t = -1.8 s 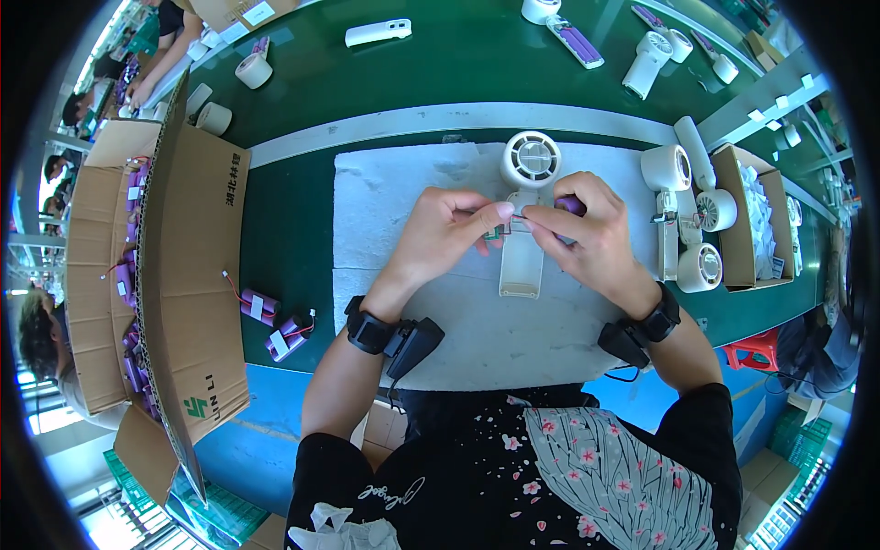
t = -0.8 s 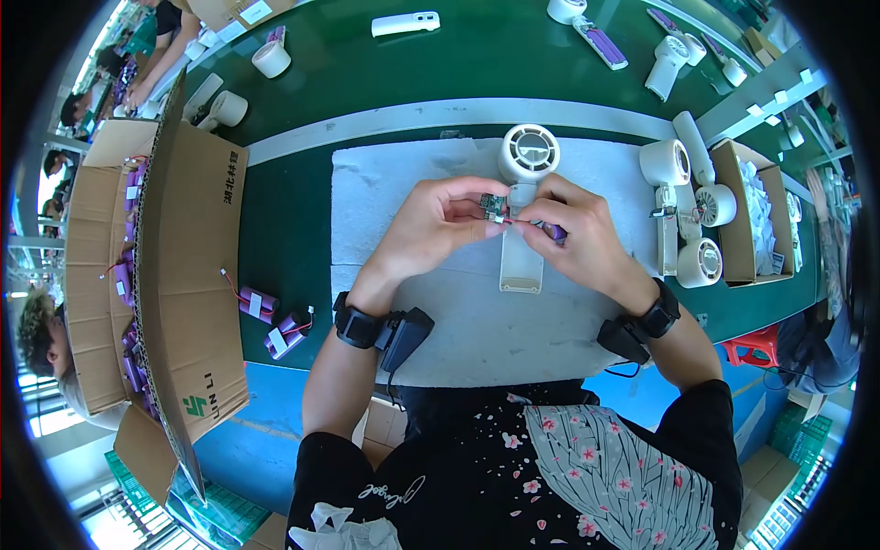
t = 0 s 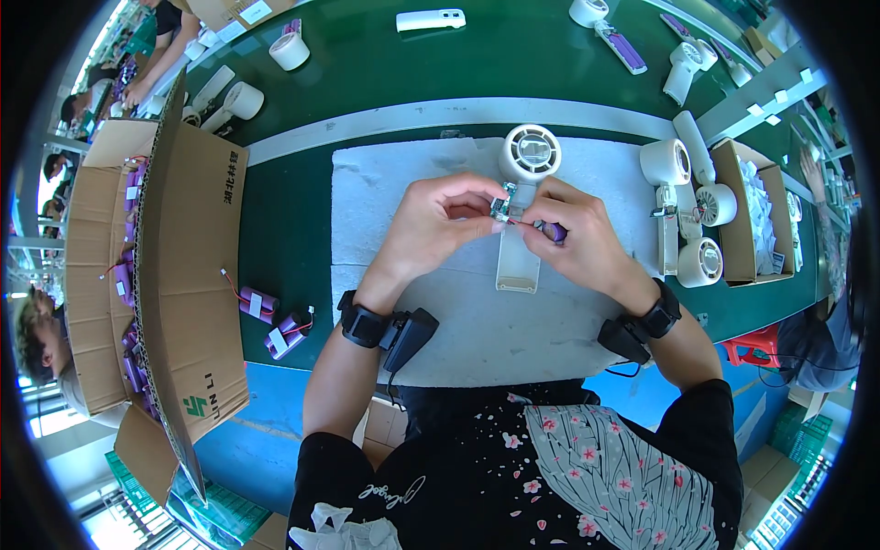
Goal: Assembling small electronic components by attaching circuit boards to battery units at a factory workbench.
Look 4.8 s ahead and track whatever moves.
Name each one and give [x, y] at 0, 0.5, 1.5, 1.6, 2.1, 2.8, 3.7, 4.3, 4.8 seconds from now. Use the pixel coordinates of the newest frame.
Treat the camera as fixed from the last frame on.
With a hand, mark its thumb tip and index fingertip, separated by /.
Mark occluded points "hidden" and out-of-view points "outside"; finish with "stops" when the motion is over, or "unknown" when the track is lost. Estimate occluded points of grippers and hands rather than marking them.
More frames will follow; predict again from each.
purple battery pack: [551, 231] [550, 230] [558, 215] [560, 217] [560, 217] [571, 215] [570, 232] [570, 225] [568, 214]
small green circuit board: [502, 208] [508, 204] [528, 202] [528, 203] [532, 204] [533, 209] [533, 219] stops
left hand: [498, 229]/[504, 197] [497, 224]/[509, 193] [504, 219]/[515, 193] [505, 221]/[515, 197] [510, 218]/[520, 198] [523, 231]/[526, 196] [519, 233]/[520, 200] [516, 233]/[515, 202] [518, 218]/[538, 207]
right hand: [529, 231]/[528, 224] [526, 228]/[529, 224] [525, 218]/[529, 183] [525, 220]/[527, 183] [527, 220]/[525, 186] [541, 213]/[541, 188] [543, 226]/[539, 206] [541, 218]/[542, 200] [543, 220]/[552, 201]

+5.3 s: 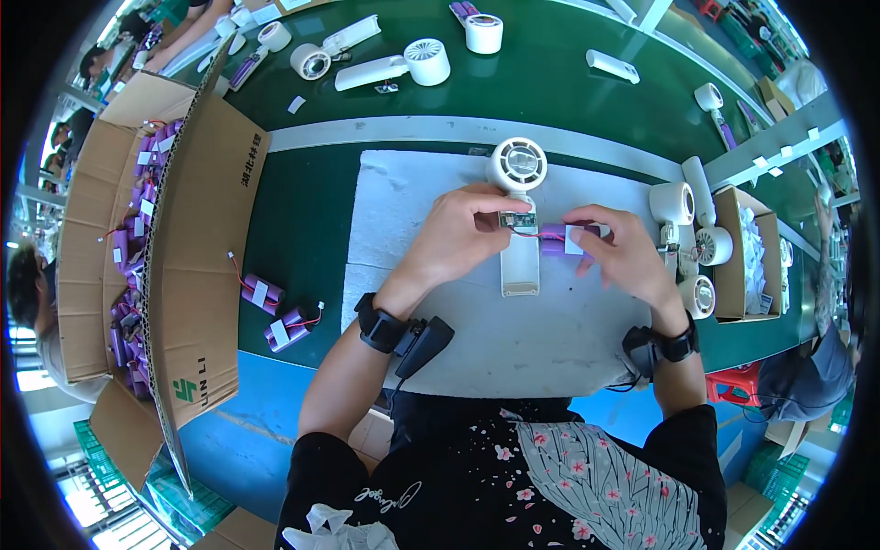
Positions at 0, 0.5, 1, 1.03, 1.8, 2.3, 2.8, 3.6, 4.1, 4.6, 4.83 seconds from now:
purple battery pack: [567, 241] [562, 240] [555, 240] [556, 240] [567, 233] [573, 273] [566, 270] [528, 266] stops
small white adhesive backing paper: [573, 239] [571, 232] [576, 235] [577, 236] [583, 89] stops
left hand: [503, 234]/[529, 210] [507, 234]/[530, 211] [500, 235]/[525, 210] [501, 236]/[526, 211] [507, 233]/[530, 209] [513, 239]/[533, 211] [517, 238]/[533, 210] [513, 233]/[533, 212] [517, 251]/[535, 213] [521, 264]/[533, 213] [520, 260]/[532, 211]
right hand: [572, 251]/[569, 233] [572, 254]/[576, 246] [574, 253]/[577, 249] [573, 253]/[576, 249] [585, 222]/[579, 175] [566, 286]/[541, 229] [577, 315]/[545, 230] [539, 306]/[531, 256] [535, 295]/[546, 272] [532, 293]/[526, 233] [534, 296]/[523, 236]

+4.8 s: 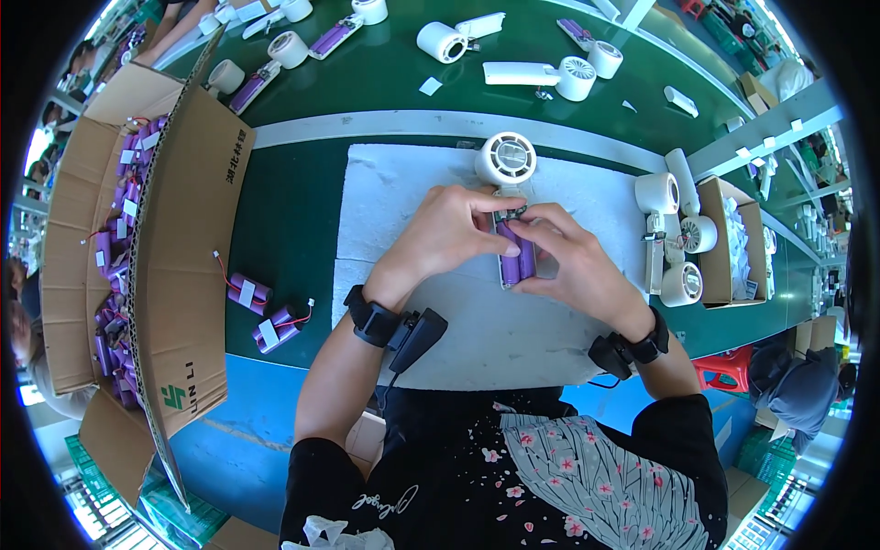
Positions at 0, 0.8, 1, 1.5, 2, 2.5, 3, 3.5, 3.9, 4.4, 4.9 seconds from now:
white handheld fan with open handle: [512, 205] [384, 52] stops
purple battery pack: [517, 253] [397, 67] stops
white handheld fan with open handle: [543, 76] [565, 81] [534, 47] [584, 74] [434, 118] [489, 105] [549, 210] [539, 220] stops
purple battery pack: [276, 330] [276, 330] [276, 330] [276, 330] [276, 330] [292, 314] [435, 270] [605, 220] [579, 214] [567, 243] [555, 250]
small green circuit board: [545, 95] hidden hidden hidden hidden hidden hidden hidden [522, 228] [523, 228] [516, 235]
white handheld fan with dangling circuit board: [458, 37] [458, 37] [458, 37] [510, 52] [384, 148] [291, 151] stops
left hand: [509, 254]/[519, 206] [454, 174]/[444, 138] [455, 171]/[447, 140] [465, 161]/[464, 141] [364, 298]/[350, 261] [316, 296]/[318, 292] [544, 196]/[537, 196] [598, 200]/[587, 190] [530, 249]/[533, 229] [523, 244]/[526, 228] [507, 244]/[527, 228]
right hand: [524, 289]/[511, 230] [553, 100]/[539, 65] [544, 62]/[532, 33] [555, 56]/[552, 35] [435, 136]/[431, 110] [444, 150]/[479, 86] [573, 249]/[564, 248] [575, 216]/[589, 189] [549, 223]/[568, 200] [543, 242]/[565, 233] [539, 253]/[554, 240]

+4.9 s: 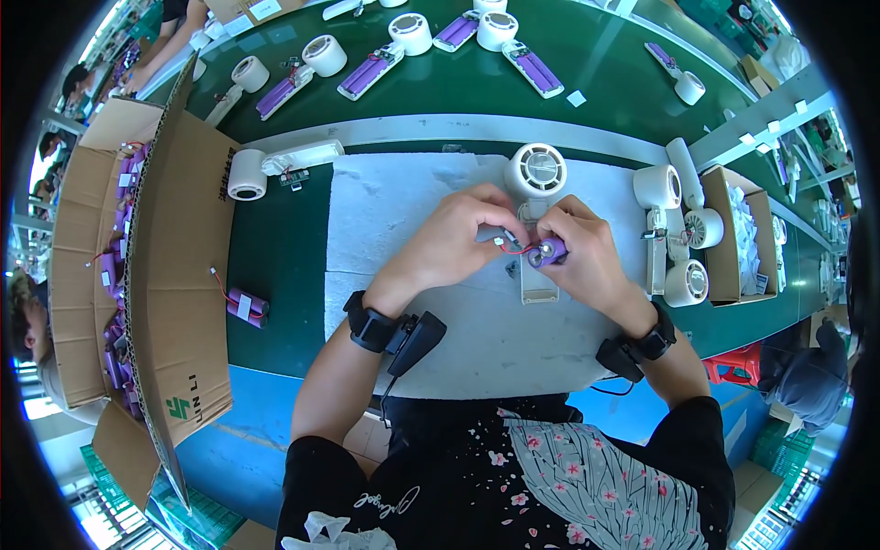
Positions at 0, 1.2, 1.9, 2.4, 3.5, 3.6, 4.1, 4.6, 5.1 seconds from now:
purple battery pack: [549, 252] [568, 251] [567, 254] [563, 257] [566, 239] [565, 239] [568, 239] stops
small green circuit board: [507, 238] [512, 239] [507, 231] [511, 224] [540, 224] stops
left hand: [500, 247]/[520, 229] [523, 234]/[520, 236] [506, 253]/[519, 228] [505, 248]/[515, 214] [510, 238]/[527, 211] [509, 237]/[526, 214] [512, 237]/[526, 218] [513, 239]/[527, 217] [521, 246]/[534, 211]
right hand: [535, 254]/[548, 241] [536, 241]/[539, 235] [535, 247]/[532, 240] [529, 256]/[526, 247] [530, 238]/[539, 207] [531, 237]/[538, 209] [534, 235]/[540, 207] [536, 231]/[543, 204] [543, 229]/[552, 217]

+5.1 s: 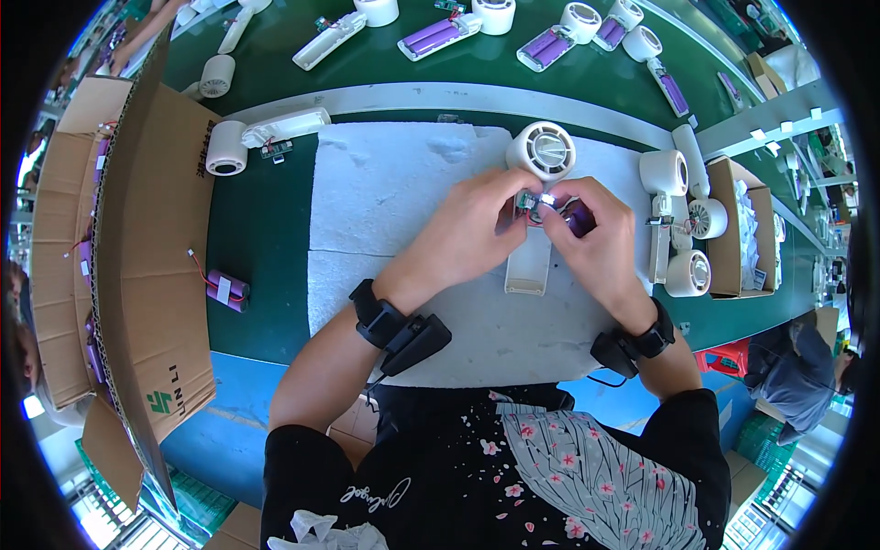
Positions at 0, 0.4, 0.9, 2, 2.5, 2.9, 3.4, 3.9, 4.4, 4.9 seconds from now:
purple battery pack: [577, 217] [575, 228] [577, 224] [579, 256] [568, 239] [562, 236] [559, 237] [569, 224] [568, 228] [558, 258]
small green circuit board: [536, 203] [537, 214] [538, 208] [537, 212] [525, 205] [522, 204] [519, 204] [517, 201] stops
small white adhesive backing paper: hidden hidden hidden hidden hidden hidden hidden [596, 208] [608, 91] hidden
left hand: [520, 225]/[535, 188] [518, 230]/[538, 193] [523, 228]/[538, 192] [527, 210]/[548, 200] [510, 218]/[537, 195] [509, 219]/[532, 198] [505, 218]/[527, 196] [505, 213]/[528, 191] [505, 208]/[526, 182] [516, 206]/[531, 185]
right hand: [544, 208]/[555, 196] [544, 223]/[548, 204] [547, 215]/[552, 199] [556, 256]/[556, 228] [582, 247]/[584, 234] [576, 252]/[579, 247] [574, 251]/[580, 243] [615, 208]/[621, 193] [566, 249]/[544, 200] [562, 317]/[538, 215]

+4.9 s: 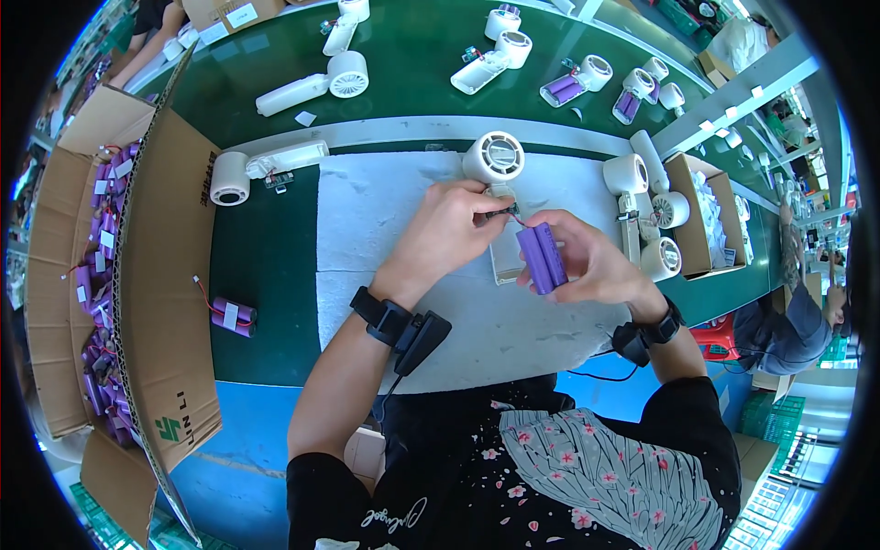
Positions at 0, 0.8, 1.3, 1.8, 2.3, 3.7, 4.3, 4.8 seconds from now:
white handheld fan with open handle: [502, 202] [502, 203] [504, 204] [486, 103] [513, 36] stops
purple battery pack: [542, 257] [512, 249] [510, 248] [488, 125] [546, 54] stops
white handheld fan with open handle: [492, 62] [492, 62] [492, 62] [492, 62] [544, 50] [532, 211] stops
white handheld fan body: [316, 85] [316, 85] [316, 85] [316, 85] [316, 85] [310, 200] [292, 207] [292, 207]
purple battery pack: [232, 316] [232, 316] [232, 316] [232, 316] [232, 316] [235, 325] [581, 197] [551, 228]
small green circuit board: [470, 55] [470, 55] [470, 55] [470, 55] [470, 55] [470, 55] [470, 55] [529, 211]
left hand: [499, 219]/[511, 199] [498, 222]/[514, 200] [504, 247]/[510, 202] [482, 192]/[480, 156] [480, 183]/[484, 165] [257, 310]/[239, 296] [509, 242]/[502, 177] [515, 240]/[515, 212]
right hand: [553, 308]/[519, 223] [522, 294]/[518, 239] [515, 287]/[508, 222] [509, 155]/[508, 108] [553, 97]/[552, 66] [357, 211]/[337, 163] [540, 157]/[531, 156] [530, 228]/[535, 219]

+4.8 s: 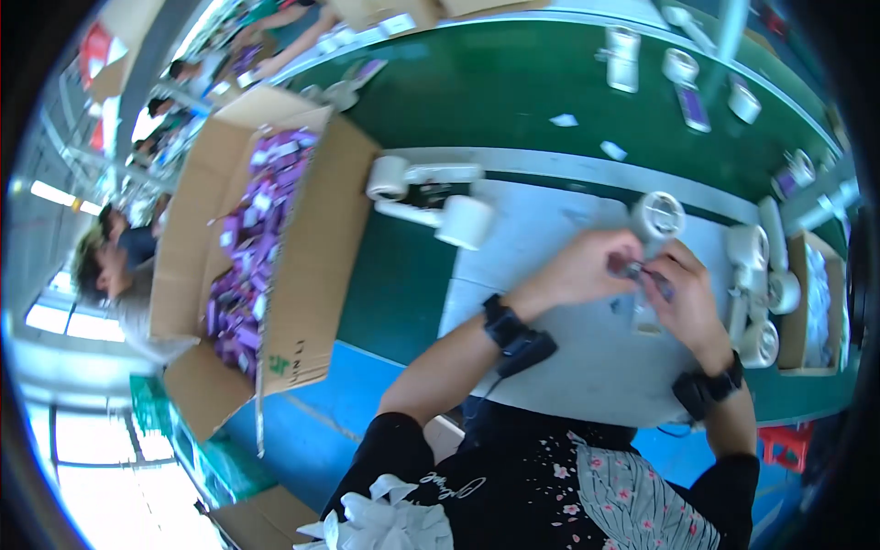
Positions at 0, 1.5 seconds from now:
left hand: [628, 288]/[634, 261] [625, 268]/[626, 262]

